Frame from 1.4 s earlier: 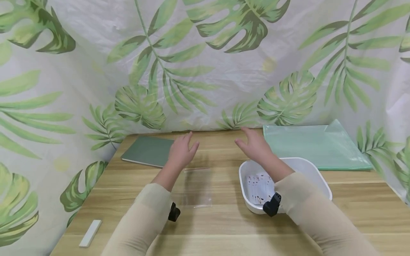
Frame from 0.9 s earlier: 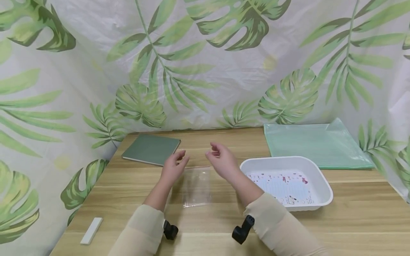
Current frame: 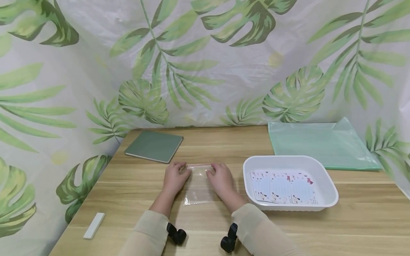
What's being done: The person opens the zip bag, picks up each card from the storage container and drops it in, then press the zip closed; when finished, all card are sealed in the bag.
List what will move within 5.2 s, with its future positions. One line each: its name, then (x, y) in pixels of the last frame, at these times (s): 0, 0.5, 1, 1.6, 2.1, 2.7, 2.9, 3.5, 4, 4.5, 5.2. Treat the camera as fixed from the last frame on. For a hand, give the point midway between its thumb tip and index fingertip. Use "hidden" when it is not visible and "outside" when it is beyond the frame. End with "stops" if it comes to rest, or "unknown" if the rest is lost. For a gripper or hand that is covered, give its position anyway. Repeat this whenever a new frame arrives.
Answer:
clear zip bag: (199, 184) (196, 187) (195, 183) (197, 166) (202, 163) (211, 167) (213, 164) (217, 165) (218, 165) (216, 167) (222, 168)
left hand: (181, 166) (183, 169) (182, 163) (189, 152) (194, 156) (204, 161) (207, 161) (210, 163) (208, 162) (198, 163) (212, 157)
right hand: (202, 167) (203, 169) (201, 169) (198, 162) (198, 162) (201, 163) (206, 163) (212, 164) (213, 163) (219, 161) (219, 162)

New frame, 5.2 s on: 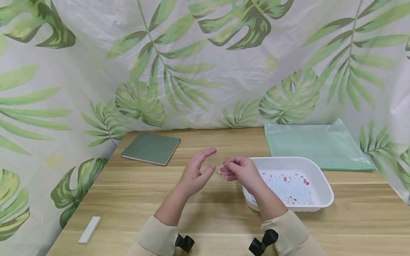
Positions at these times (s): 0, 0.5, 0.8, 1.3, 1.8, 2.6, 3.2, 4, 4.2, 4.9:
clear zip bag: (219, 169) (216, 169) (214, 169) (214, 172) (212, 173) (212, 173) (214, 175) (216, 178) stops
white floral card: (293, 189) (293, 189) (293, 189) (293, 189) (293, 189) (289, 187) (291, 178) (251, 163) (242, 169) (238, 173)
left hand: (209, 159) (212, 166) (211, 167) (211, 167) (210, 168) (210, 169) (212, 171) (216, 174) stops
right hand: (216, 164) (215, 168) (217, 169) (231, 161) (269, 163) (282, 179) (285, 166) (258, 157) (249, 161) (243, 163)

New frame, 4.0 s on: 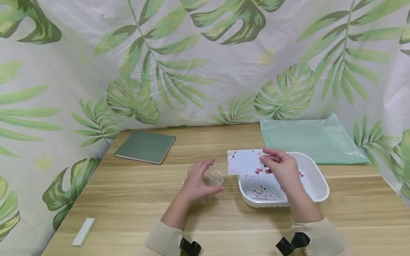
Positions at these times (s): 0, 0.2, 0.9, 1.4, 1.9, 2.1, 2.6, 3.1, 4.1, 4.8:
white floral card: (247, 161) (238, 168) (234, 171) (224, 172) (217, 175) (215, 176) (212, 178) (208, 178) stops
white floral card: hidden hidden hidden hidden (275, 184) (275, 184) (275, 184) (275, 184) (271, 184) (267, 171)
right hand: (254, 154) (245, 159) (239, 160) (228, 163) (219, 169) (215, 170) (216, 168) (259, 160) (266, 175) (270, 159)

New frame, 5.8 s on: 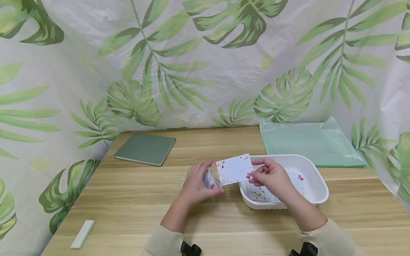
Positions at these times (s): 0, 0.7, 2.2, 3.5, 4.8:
white floral card: (234, 169) (231, 171) (212, 178) stops
white floral card: hidden hidden (271, 183) (268, 186) (262, 163)
right hand: (243, 167) (239, 167) (211, 176) (264, 176) (267, 156)

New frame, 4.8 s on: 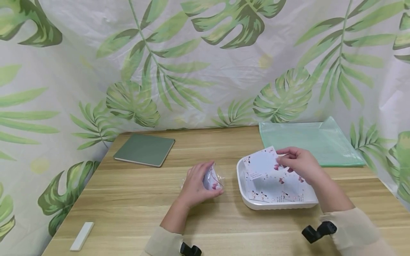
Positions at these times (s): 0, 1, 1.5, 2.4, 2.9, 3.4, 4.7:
white floral card: (261, 164) (234, 172) (232, 172) (215, 179) (213, 180) (210, 182) (208, 183)
right hand: (266, 157) (242, 165) (238, 164) (215, 174) (216, 172) (252, 165) (265, 176)

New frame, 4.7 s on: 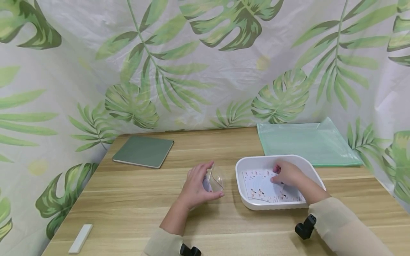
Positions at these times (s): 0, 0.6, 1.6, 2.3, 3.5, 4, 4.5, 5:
white floral card: (267, 186) (265, 174) (232, 173) (232, 173) (212, 181) stops
right hand: (264, 176) (263, 159) (239, 164) (237, 161) (214, 175) (247, 160) (273, 174) (274, 179)

